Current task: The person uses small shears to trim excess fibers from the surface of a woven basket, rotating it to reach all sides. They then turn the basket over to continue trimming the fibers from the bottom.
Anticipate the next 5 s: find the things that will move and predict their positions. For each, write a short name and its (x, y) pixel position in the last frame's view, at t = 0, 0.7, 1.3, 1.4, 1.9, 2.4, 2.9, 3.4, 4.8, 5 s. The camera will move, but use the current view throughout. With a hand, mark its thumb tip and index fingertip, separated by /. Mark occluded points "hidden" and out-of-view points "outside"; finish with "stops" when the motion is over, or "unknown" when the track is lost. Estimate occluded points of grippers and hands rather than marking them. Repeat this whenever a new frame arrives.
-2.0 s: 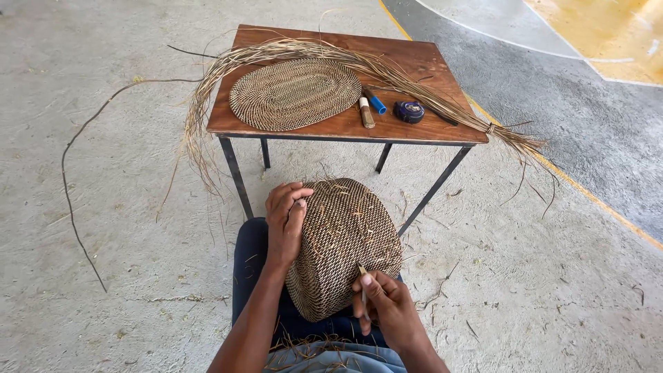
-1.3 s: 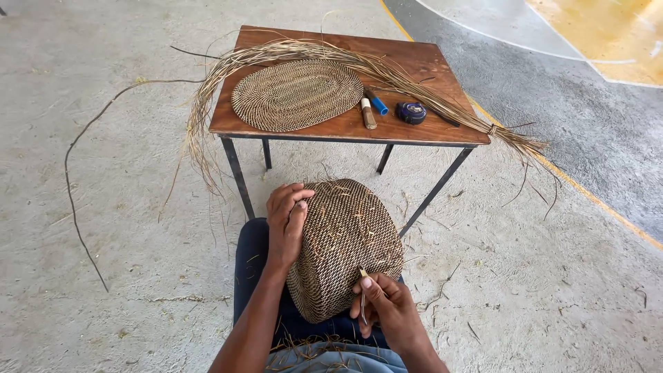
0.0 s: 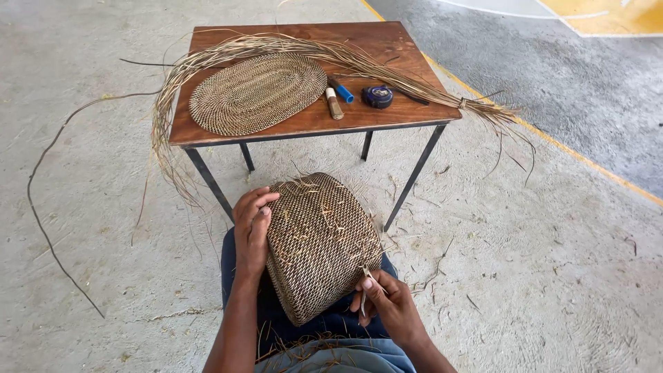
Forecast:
woven basket: (319, 246) (321, 245) (321, 247) (321, 246) (318, 245) (307, 255) (318, 258) (297, 264) stops
small metal shears: (368, 283) (369, 283) (370, 282) (372, 282) (383, 272) (399, 254) (410, 265) (368, 270) (333, 233) (366, 233)
left hand: (268, 210)/(276, 197) (266, 205)/(277, 195) (267, 208)/(277, 197) (266, 208)/(277, 197) (255, 199)/(271, 191) (283, 201)/(292, 193) (284, 216)/(300, 199) (322, 225)/(318, 204) (315, 225)/(311, 207) (306, 224)/(304, 207)
right hand: (369, 278)/(360, 290) (370, 280)/(362, 289) (373, 274)/(363, 287) (375, 272)/(364, 288) (390, 261)/(382, 278) (407, 245)/(399, 259) (419, 256)/(406, 269) (360, 279)/(361, 278) (329, 240)/(345, 250) (383, 234)/(376, 233)

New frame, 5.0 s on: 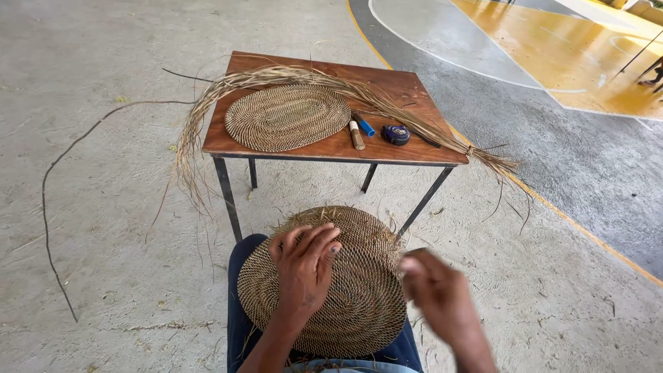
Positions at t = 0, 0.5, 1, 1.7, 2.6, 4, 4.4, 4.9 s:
woven basket: (323, 281) (337, 283) (346, 284) (339, 266) (340, 272) (329, 271) stops
small metal shears: (385, 263) (439, 271) (434, 285) (419, 290) (379, 338) (368, 328) (364, 336) (358, 339)
left hand: (337, 247)/(334, 231) (350, 258)/(341, 236) (321, 245)/(327, 236) (293, 240)/(310, 230) (334, 263)/(335, 245) (344, 270)/(344, 251) (339, 280)/(342, 260) (338, 280)/(341, 261)
right hand: (406, 266)/(397, 264) (433, 267)/(423, 271) (422, 284)/(419, 287) (403, 288)/(401, 291) (379, 334)/(369, 341) (373, 311)/(367, 335) (369, 323)/(361, 346) (364, 326)/(351, 349)

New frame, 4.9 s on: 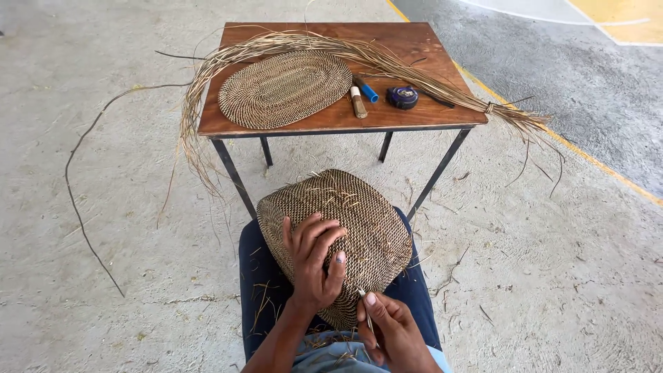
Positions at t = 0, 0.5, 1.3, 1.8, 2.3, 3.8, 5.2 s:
small metal shears: (367, 308) (363, 301) (368, 300) (367, 295) (362, 297) (358, 296) (367, 296)
left hand: (339, 252)/(344, 231) (337, 249)/(341, 227) (338, 249)/(342, 226) (348, 272)/(361, 253) (347, 258)/(360, 245) (346, 255)/(360, 245) (346, 261)/(358, 247)
right hand: (372, 295)/(359, 317) (368, 295)/(357, 311) (376, 285)/(367, 308) (373, 280)/(361, 304) (366, 291)/(354, 305) (358, 287)/(350, 306) (370, 287)/(359, 302)

